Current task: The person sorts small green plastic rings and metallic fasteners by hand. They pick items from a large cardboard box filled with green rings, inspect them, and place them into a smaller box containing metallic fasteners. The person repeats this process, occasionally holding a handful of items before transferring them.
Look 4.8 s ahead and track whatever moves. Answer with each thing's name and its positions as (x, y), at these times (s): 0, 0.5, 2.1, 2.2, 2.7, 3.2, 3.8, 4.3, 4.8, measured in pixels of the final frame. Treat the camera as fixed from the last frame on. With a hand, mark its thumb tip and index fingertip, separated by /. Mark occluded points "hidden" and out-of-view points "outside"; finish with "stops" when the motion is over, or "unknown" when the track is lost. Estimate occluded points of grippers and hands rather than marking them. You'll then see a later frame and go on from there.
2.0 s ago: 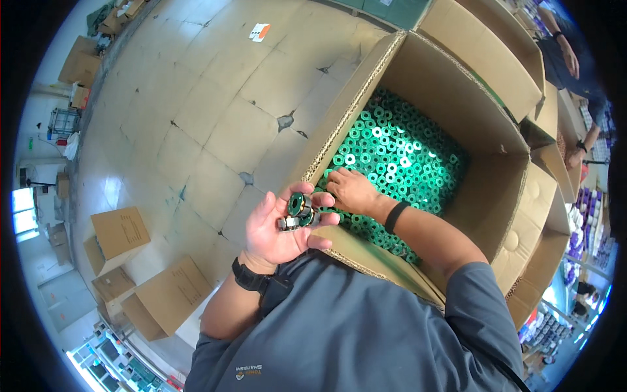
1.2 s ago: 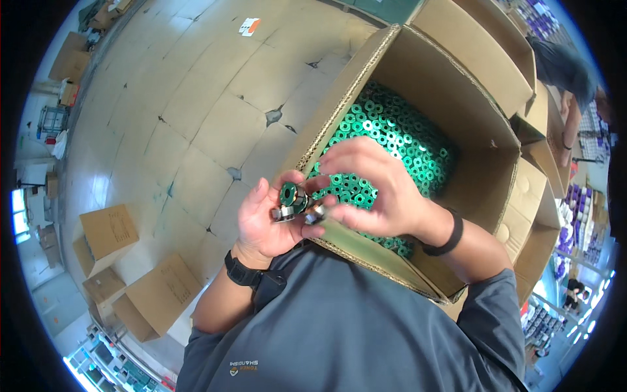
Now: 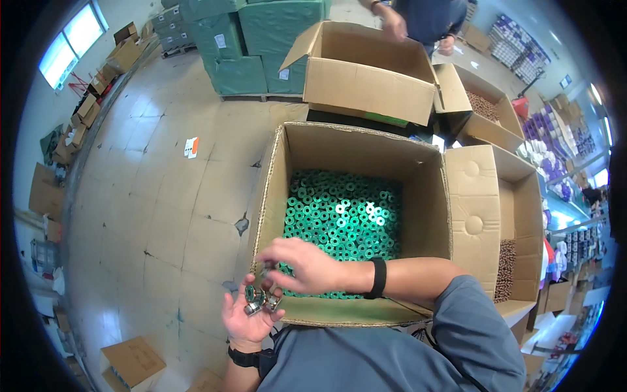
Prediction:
left hand: (222, 292)/(249, 276) (221, 292)/(243, 280) (226, 295)/(250, 280) (225, 297)/(248, 282) (220, 296)/(242, 282) (222, 295)/(245, 279) (217, 301)/(238, 286) (221, 290)/(246, 278) (258, 319)/(281, 300)
right hand: (272, 276)/(262, 261) (266, 294)/(251, 283) (296, 285)/(285, 271) (300, 287)/(288, 274) (295, 295)/(287, 286) (293, 279)/(293, 273) (286, 296)/(282, 287) (351, 283)/(354, 257) (491, 284)/(488, 269)

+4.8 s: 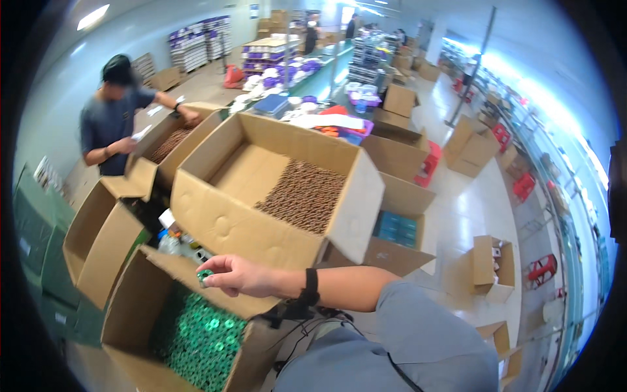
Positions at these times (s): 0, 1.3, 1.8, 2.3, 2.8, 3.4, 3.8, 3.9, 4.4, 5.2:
handful of green and metal ring parts: hidden (300, 341) (344, 323) (350, 320) (356, 321) (351, 319) (351, 316) (350, 315) (310, 251) (303, 227)
green and metal ring part: (205, 277) (261, 171) (263, 204) (266, 199) (265, 200) (268, 198) (265, 199) (266, 198) hidden hidden
left hand: outside (286, 360)/(275, 338) (335, 345)/(318, 328) (343, 341)/(324, 325) (351, 343)/(331, 327) (345, 341)/(327, 325) (344, 337)/(327, 322) (343, 336)/(326, 320) (294, 264)/(291, 247) (284, 229)/(286, 217)
right hand: (208, 281)/(201, 274) (264, 178)/(260, 174) (267, 202)/(264, 202) (267, 194)/(268, 193) (268, 197)/(263, 199) (269, 197)/(266, 197) (268, 199)/(261, 197) (269, 198)/(262, 198) (284, 195)/(272, 196) (267, 170)/(265, 174)

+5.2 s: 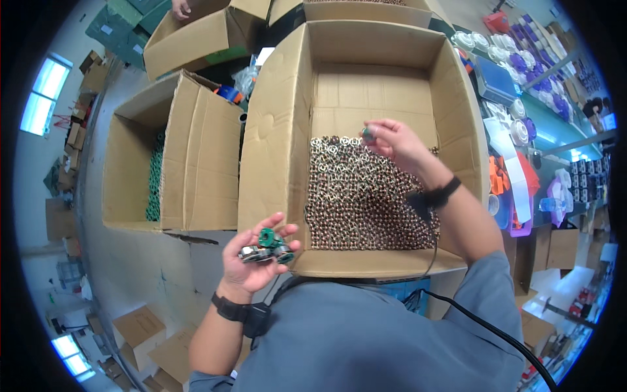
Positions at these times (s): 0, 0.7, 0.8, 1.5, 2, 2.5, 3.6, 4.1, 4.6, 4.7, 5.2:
handful of green and metal ring parts: (266, 248) (224, 293) (231, 288) (270, 234) (261, 244) (247, 257) (278, 254) (264, 263) (269, 262) (269, 261) (286, 244)
left hand: (245, 227)/(279, 212) (202, 283)/(219, 264) (208, 274)/(228, 257) (254, 217)/(286, 205) (243, 228)/(273, 214) (226, 243)/(255, 229) (264, 236)/(300, 228) (246, 249)/(279, 239) (253, 248)/(285, 237) (254, 248)/(286, 236) (271, 227)/(306, 209)
right hand: (372, 128)/(367, 128) (374, 140)/(373, 132) (368, 134)/(365, 124) (306, 253)/(298, 239) (369, 142)/(369, 138) (381, 139)/(381, 131) (383, 144)/(384, 136) (394, 144)/(392, 141) (390, 143)/(390, 138) (390, 143)/(390, 138) (321, 227)/(307, 209)

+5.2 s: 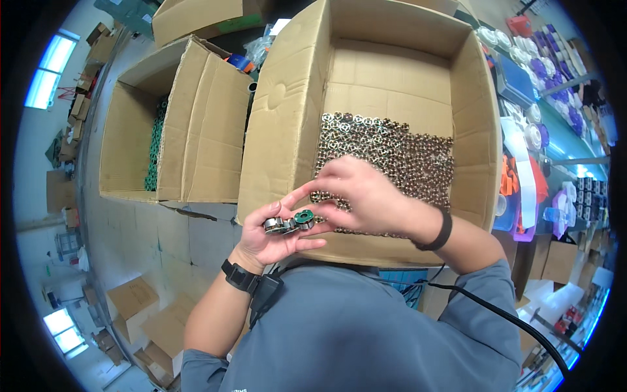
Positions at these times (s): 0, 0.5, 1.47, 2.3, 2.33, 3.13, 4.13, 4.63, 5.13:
handful of green and metal ring parts: (289, 222) (313, 219) (310, 224) hidden hidden hidden hidden hidden hidden
green and metal ring part: (305, 219) (360, 159) hidden hidden hidden hidden hidden hidden hidden
green and metal ring part: hidden hidden (314, 220) (407, 132) (415, 129) (422, 128) hidden hidden hidden
green and metal ring part: hidden hidden hidden (296, 230) (295, 229) (306, 220) (331, 204) (423, 125) (431, 129)
left hand: (275, 203)/(314, 186) (299, 210)/(325, 195) (312, 220)/(317, 194) (297, 217)/(309, 203) (295, 218)/(308, 204) (294, 199)/(320, 202) (306, 180)/(330, 180) (217, 241)/(231, 219) (182, 282)/(189, 272)
right hand: (329, 207)/(315, 186) (363, 161)/(349, 152) (380, 141)/(371, 127) (405, 137)/(401, 129) (411, 131)/(409, 124) (423, 128)/(423, 117) (334, 215)/(328, 197) (420, 125)/(423, 118) (433, 130)/(432, 122)

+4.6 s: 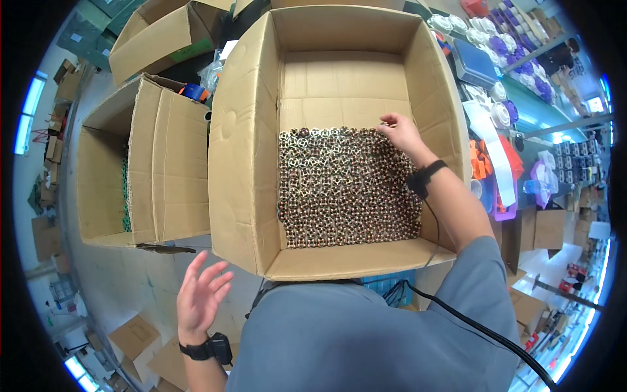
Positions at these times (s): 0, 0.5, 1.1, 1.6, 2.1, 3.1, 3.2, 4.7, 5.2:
left hand: (193, 276)/(204, 252) (173, 316)/(178, 305) (154, 295)/(152, 285) (100, 339)/(97, 338) (41, 255)/(33, 235) (130, 190)/(134, 186) (133, 197)/(137, 194) (140, 215)/(143, 209) (87, 173)/(93, 172)
right hand: (379, 127)/(383, 120) (395, 129)/(393, 121) (318, 179)/(308, 176) (126, 239)/(114, 237) (130, 233)/(117, 225) (123, 176)/(124, 167) (124, 175)/(125, 166) (144, 209)/(146, 202) (163, 222)/(164, 217)

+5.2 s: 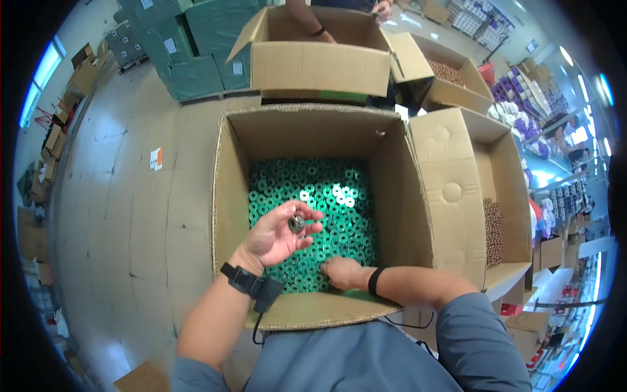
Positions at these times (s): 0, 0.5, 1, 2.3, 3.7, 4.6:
handful of green and metal ring parts: (296, 224) (294, 229) (298, 223) (304, 229) (302, 216) (276, 201)
left hand: (293, 208)/(307, 210) (298, 210)/(304, 214) (303, 198)/(313, 207) (307, 199)/(323, 215) (292, 196)/(321, 190) (253, 176)/(289, 166)
right hand: (334, 278)/(328, 273) (326, 260)/(328, 256) (338, 253)/(333, 244) (333, 201)/(331, 195) (341, 194)/(340, 179) (307, 281)/(305, 278)

